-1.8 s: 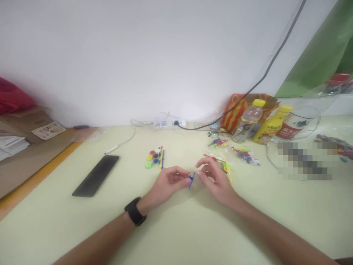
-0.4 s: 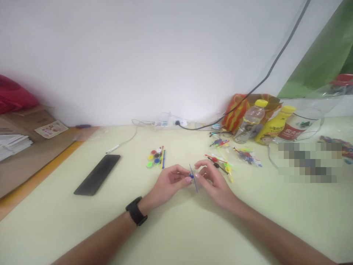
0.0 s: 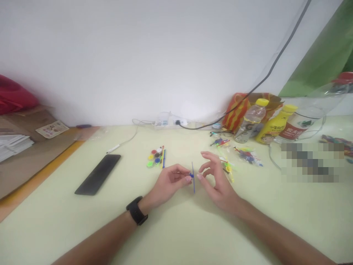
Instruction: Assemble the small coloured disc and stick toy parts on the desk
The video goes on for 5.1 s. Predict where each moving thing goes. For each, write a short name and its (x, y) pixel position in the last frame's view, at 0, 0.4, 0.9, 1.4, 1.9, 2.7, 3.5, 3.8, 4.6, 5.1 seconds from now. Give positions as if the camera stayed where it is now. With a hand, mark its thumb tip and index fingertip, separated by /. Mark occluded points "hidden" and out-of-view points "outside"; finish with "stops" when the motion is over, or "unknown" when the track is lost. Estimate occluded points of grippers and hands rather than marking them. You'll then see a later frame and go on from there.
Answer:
blue disc-and-arrow spinner: (192, 177) (193, 177) (193, 177) (192, 177) (194, 178) (188, 168) stops
red disc-and-arrow spinner: (215, 159) (215, 159) (215, 159) (215, 159) (215, 159) (213, 159) (207, 158) (205, 158) (200, 166) (200, 166)
black disc-and-arrow spinner: (217, 165) (217, 165) (217, 165) (217, 165) (217, 165) (216, 165) (197, 175) (197, 175) hidden hidden
green disc-and-arrow spinner: (224, 165) (224, 165) (224, 165) (224, 165) (224, 165) hidden (205, 173) (204, 172) hidden hidden
yellow disc-and-arrow spinner: (228, 169) (228, 169) (228, 169) (228, 169) (228, 169) hidden (217, 182) (216, 183) hidden hidden
left hand: (192, 179)/(190, 177) (193, 179)/(189, 176) (192, 179)/(189, 177) (191, 177)/(189, 177) (193, 181)/(190, 178) (185, 175)/(185, 156) (184, 177)/(184, 158) (183, 178)/(175, 150) (207, 215)/(219, 192) (197, 198)/(212, 182)
right hand: (202, 176)/(203, 157) (205, 168)/(203, 166) (199, 176)/(197, 169) (206, 168)/(204, 173) (195, 181)/(194, 173) (217, 157)/(220, 152) (209, 167)/(205, 159) (208, 169)/(203, 162) (206, 172)/(191, 187) (193, 189)/(189, 187)

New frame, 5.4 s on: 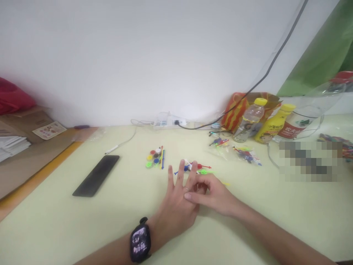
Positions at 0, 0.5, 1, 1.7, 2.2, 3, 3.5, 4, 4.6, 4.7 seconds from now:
white disc-and-arrow spinner: (189, 165) (189, 165) (190, 166) (192, 168) (191, 172) stops
black disc-and-arrow spinner: hidden hidden hidden (195, 175) (188, 182) (185, 182) stops
green disc-and-arrow spinner: (204, 172) (204, 172) (204, 172) (203, 173) (196, 181) stops
yellow disc-and-arrow spinner: (225, 184) (225, 184) (225, 184) (210, 176) (202, 187) stops
small clear plastic bag: hidden hidden hidden hidden hidden (223, 133) (207, 159) (194, 147) (190, 144) (190, 143)
left hand: (194, 197)/(209, 180) (193, 196)/(207, 178) (198, 196)/(204, 179) (190, 187)/(191, 163) (196, 193)/(195, 165) (183, 168)/(181, 153) (204, 141)/(201, 146) (182, 140)/(183, 137) (179, 133)/(177, 135) (178, 131)/(175, 134)
right hand: (185, 197)/(186, 195) (186, 192)/(184, 190) (185, 188)/(184, 193) (201, 187)/(194, 164) (195, 168)/(195, 160) (220, 108)/(217, 107) (202, 134)/(195, 124) (208, 135)/(210, 139) (201, 136)/(204, 138) (203, 132)/(205, 135)

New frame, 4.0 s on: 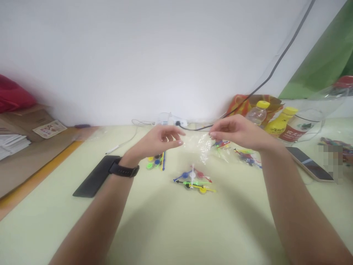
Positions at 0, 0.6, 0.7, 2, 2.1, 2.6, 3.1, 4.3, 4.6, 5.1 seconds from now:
small clear plastic bag: (197, 149) (193, 147) (193, 145) (197, 140) (197, 140) (194, 141) (190, 148) (188, 150) (188, 150) (183, 143)
left hand: (185, 142)/(185, 139) (183, 135)/(180, 137) (181, 133)/(178, 136) (190, 150)/(191, 121) (190, 151)/(191, 123) (189, 154)/(192, 128) (184, 161)/(201, 151) (180, 163)/(194, 149) (177, 149)/(198, 146) (176, 151)/(185, 139)
right hand: (211, 138)/(213, 141) (204, 139)/(207, 141) (206, 134)/(208, 137) (204, 132)/(201, 120) (205, 132)/(202, 120) (205, 126)/(212, 125) (207, 142)/(205, 140) (208, 145)/(200, 145) (205, 147)/(199, 151) (203, 138)/(201, 140)

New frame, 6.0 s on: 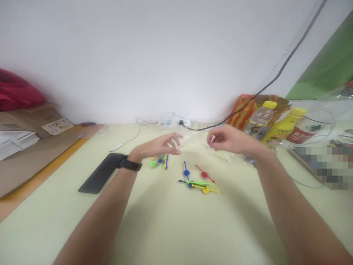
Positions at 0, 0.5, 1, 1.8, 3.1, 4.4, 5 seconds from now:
white disc-and-arrow spinner: (210, 146) (207, 135) (190, 147) (178, 153) (180, 154) hidden hidden
red disc-and-arrow spinner: (205, 174) (205, 174) (205, 174) (205, 174) (204, 135) (190, 151) (179, 140)
small clear plastic bag: (185, 142) (191, 145) (191, 147) (182, 148) (189, 146) (188, 148) (178, 136)
left hand: (182, 152)/(185, 139) (186, 155)/(195, 143) (189, 151)/(197, 145) (186, 148)/(194, 142) (189, 149)/(199, 141) (193, 147)/(202, 143) (177, 131)/(187, 131)
right hand: (213, 148)/(211, 148) (211, 136)/(209, 134) (208, 137)/(207, 135) (205, 163)/(202, 160) (210, 125)/(210, 124) (206, 139)/(203, 141) (199, 165)/(189, 168)

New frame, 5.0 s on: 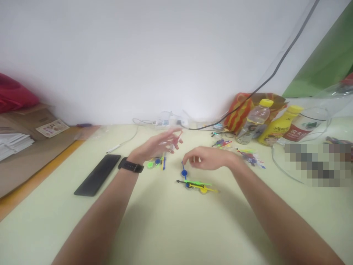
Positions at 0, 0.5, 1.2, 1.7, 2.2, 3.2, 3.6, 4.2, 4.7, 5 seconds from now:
blue disc-and-arrow spinner: (184, 173) (190, 153) (218, 124) (200, 142) (196, 142) (190, 150) (196, 148) (184, 132) (178, 138) (190, 148)
red disc-and-arrow spinner: (175, 140) (174, 141) (181, 149) (185, 153) (189, 156) (189, 152) (191, 155) (170, 134) (170, 140) (182, 147)
black disc-and-arrow spinner: (188, 185) (188, 185) (188, 185) (188, 185) (188, 185) (188, 185) (188, 185) (189, 171) (193, 152) (205, 116)
small clear plastic bag: (175, 135) (175, 136) (184, 146) (189, 148) (191, 148) (190, 149) (201, 141) (177, 126) (174, 129) (187, 141)
left hand: (173, 131)/(184, 131) (176, 132)/(184, 132) (186, 150)/(195, 141) (192, 155)/(202, 145) (191, 156)/(203, 148) (187, 135)/(202, 146) (197, 157)/(203, 155) (182, 133)/(179, 133) (187, 141)/(182, 141) (198, 152)/(194, 146)
right hand: (197, 165)/(186, 167) (193, 158)/(191, 159) (223, 120)/(220, 121) (203, 137)/(199, 137) (203, 134)/(202, 135) (204, 142)/(199, 144) (216, 123)/(208, 117) (187, 159)/(187, 157) (191, 144)/(191, 142) (214, 110)/(215, 108)

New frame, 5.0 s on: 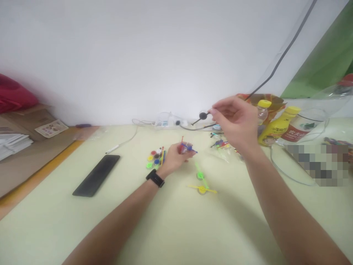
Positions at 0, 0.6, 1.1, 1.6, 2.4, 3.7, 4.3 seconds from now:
blue disc-and-arrow spinner: (189, 148) (185, 146) (186, 150) (187, 154) (189, 152) (194, 159) (192, 195)
red disc-and-arrow spinner: (181, 147) (178, 146) (180, 151) (183, 153) (178, 150) hidden (179, 195)
black disc-and-arrow spinner: (203, 116) (183, 135) (183, 147) (186, 147) (180, 145) (186, 148) (186, 188)
green disc-and-arrow spinner: (200, 175) (200, 175) (201, 166) (196, 135) (185, 148) (192, 156) (190, 193)
yellow disc-and-arrow spinner: (202, 190) (202, 190) (202, 190) (202, 190) (191, 183) (196, 151) (198, 189)
small clear plastic bag: (186, 141) (181, 135) (183, 144) (187, 145) (183, 144) (191, 152) (189, 186)
left hand: (197, 152)/(193, 147) (193, 146)/(189, 142) (194, 151)/(191, 148) (198, 157)/(191, 148) (192, 148)/(187, 142) (199, 151)/(195, 146) (188, 166)/(188, 166)
right hand: (213, 110)/(213, 109) (208, 133)/(208, 136) (198, 161)/(193, 161) (197, 132)/(194, 130) (197, 185)/(194, 190) (206, 118)/(207, 120) (200, 165)/(200, 168)

